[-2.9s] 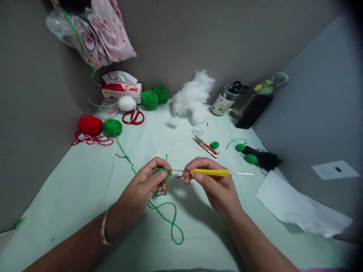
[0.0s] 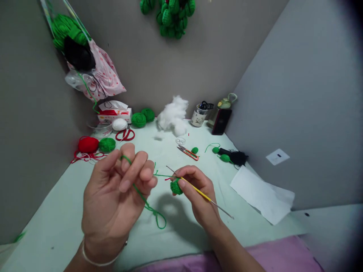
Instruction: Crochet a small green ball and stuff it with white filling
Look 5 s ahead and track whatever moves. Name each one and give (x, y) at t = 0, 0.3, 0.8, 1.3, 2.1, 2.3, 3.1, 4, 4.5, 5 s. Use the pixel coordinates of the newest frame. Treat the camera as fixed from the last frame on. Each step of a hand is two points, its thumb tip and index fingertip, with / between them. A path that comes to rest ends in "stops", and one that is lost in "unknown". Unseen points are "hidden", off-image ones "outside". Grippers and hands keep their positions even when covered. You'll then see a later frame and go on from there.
yellow-handled crochet hook: (200, 192) (215, 204) (206, 201) (208, 203) (202, 199) (206, 192) (206, 180) (215, 202) (201, 228) (214, 199)
small green crocheted ball: (176, 187) (188, 193) (182, 188) (179, 194) (177, 197) (179, 197) (173, 200) (171, 200) (169, 201) (169, 205)
left hand: (130, 145)/(129, 169) (184, 192)/(177, 194) (179, 193)/(176, 165) (178, 199)/(171, 168) (181, 203)/(166, 164) (182, 203)/(169, 168) (174, 209)/(178, 174) (170, 202)/(178, 186) (171, 201)/(172, 177) (172, 210)/(167, 172)
right hand: (178, 180)/(177, 179) (192, 184)/(190, 183) (186, 182)/(185, 179) (187, 191)/(187, 184) (184, 194)/(184, 187) (191, 188)/(189, 184) (198, 181)/(192, 186) (196, 200)/(186, 195) (185, 210)/(176, 205) (197, 197)/(191, 195)

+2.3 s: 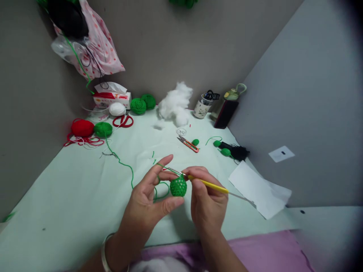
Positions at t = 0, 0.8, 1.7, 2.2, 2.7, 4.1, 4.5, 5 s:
yellow-handled crochet hook: (209, 184) (210, 172) (219, 195) (202, 221) (217, 192) (210, 185) (206, 176) (203, 190)
small green crocheted ball: (178, 187) (171, 190) (169, 190) (167, 190) (167, 195) (171, 195) (169, 197) (165, 196)
left hand: (180, 193)/(169, 156) (172, 199)/(178, 164) (168, 192)/(177, 176) (170, 191)/(172, 167) (170, 201)/(166, 161) (176, 203)/(172, 171) (174, 204)/(173, 173) (166, 201)/(172, 178)
right hand: (192, 179)/(191, 175) (201, 172)/(193, 177) (197, 192)/(187, 187) (184, 201)/(175, 196) (198, 189)/(192, 186) (194, 185)/(186, 184) (197, 178)/(186, 184) (184, 192)/(174, 196)

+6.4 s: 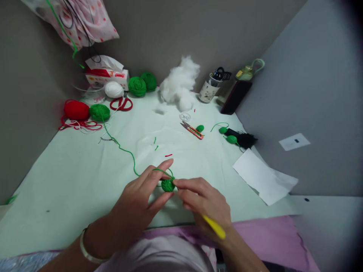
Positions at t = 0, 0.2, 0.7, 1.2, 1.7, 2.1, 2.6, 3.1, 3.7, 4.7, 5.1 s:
yellow-handled crochet hook: (211, 223) (196, 237) (231, 175) (233, 167) (246, 194) (228, 213) (229, 208) (225, 173) (199, 218) (217, 171) (215, 167)
small green crocheted ball: (168, 184) (168, 184) (189, 175) (192, 201) (184, 181) (179, 173) (178, 181) (175, 181) (175, 178) (172, 183) (173, 190)
left hand: (167, 187)/(174, 163) (167, 188)/(171, 160) (164, 193)/(171, 173) (161, 148)/(154, 158) unknown
right hand: (183, 200)/(172, 193) (180, 200)/(166, 204) (209, 170)/(201, 170) (214, 172)/(203, 180) (209, 182)/(198, 181) (196, 185)/(185, 176) (202, 192)/(191, 183) (214, 174)/(199, 174) (186, 181)/(175, 173) (203, 170)/(193, 173) (205, 169)/(195, 178)

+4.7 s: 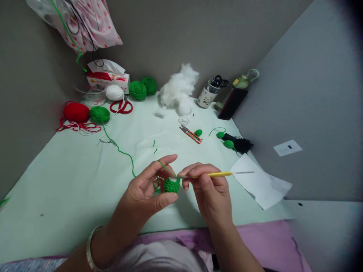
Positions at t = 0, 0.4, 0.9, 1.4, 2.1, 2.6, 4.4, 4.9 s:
yellow-handled crochet hook: (216, 175) (214, 171) (219, 183) (213, 216) (195, 221) (216, 179) hidden (222, 191)
small green crocheted ball: (172, 186) (173, 193) (169, 191) (173, 193) (172, 189) (174, 194) (174, 194) (167, 195)
left hand: (180, 192)/(174, 159) (180, 199)/(182, 171) (176, 196)/(182, 171) (173, 186)/(180, 166) (177, 185)/(174, 162) (173, 191)/(178, 171) (175, 193)/(174, 167) (175, 203)/(173, 163)
right hand: (203, 174)/(192, 176) (204, 172)/(194, 181) (197, 186)/(184, 191) (181, 198)/(178, 188) (177, 190)/(170, 179) (204, 178)/(193, 181) unknown

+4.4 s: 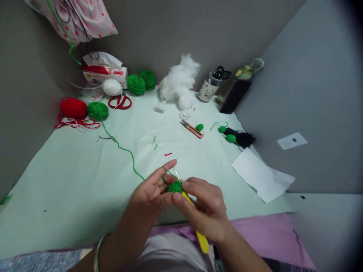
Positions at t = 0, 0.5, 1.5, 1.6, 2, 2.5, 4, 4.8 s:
yellow-handled crochet hook: hidden (225, 185) (223, 179) (219, 189) (211, 167) (212, 165) (229, 194) (212, 185)
small green crocheted ball: (175, 189) (168, 190) (178, 195) (178, 192) (174, 189) (172, 188) (165, 183) (179, 189)
left hand: (177, 189)/(175, 162) (177, 198)/(174, 158) (180, 196)/(185, 173) (183, 199)/(185, 171) (184, 200)/(187, 171) (180, 198)/(188, 173) (172, 189)/(171, 157) (181, 184)/(180, 156)

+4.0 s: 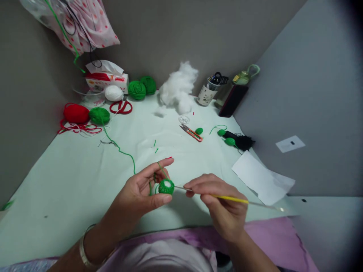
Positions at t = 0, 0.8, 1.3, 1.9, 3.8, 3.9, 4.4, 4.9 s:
yellow-handled crochet hook: (228, 198) (212, 189) (218, 180) (208, 175) (197, 228) (217, 218) (221, 186) (197, 218)
small green crocheted ball: (166, 187) (180, 193) (169, 193) (174, 192) (174, 192) (173, 196) (167, 192) (171, 192)
left hand: (173, 194)/(172, 161) (182, 188)/(180, 160) (168, 183)/(181, 172) (184, 198)/(181, 171) (174, 185)/(182, 172) (173, 186)/(182, 172) (174, 195)/(177, 168) (176, 187)/(178, 168)
right hand: (201, 194)/(193, 191) (189, 188)/(178, 185) (206, 178)/(195, 181) (195, 177)/(187, 181) (177, 199)/(168, 197) (187, 201)/(179, 195) (203, 185)/(196, 185) (179, 194)/(169, 186)

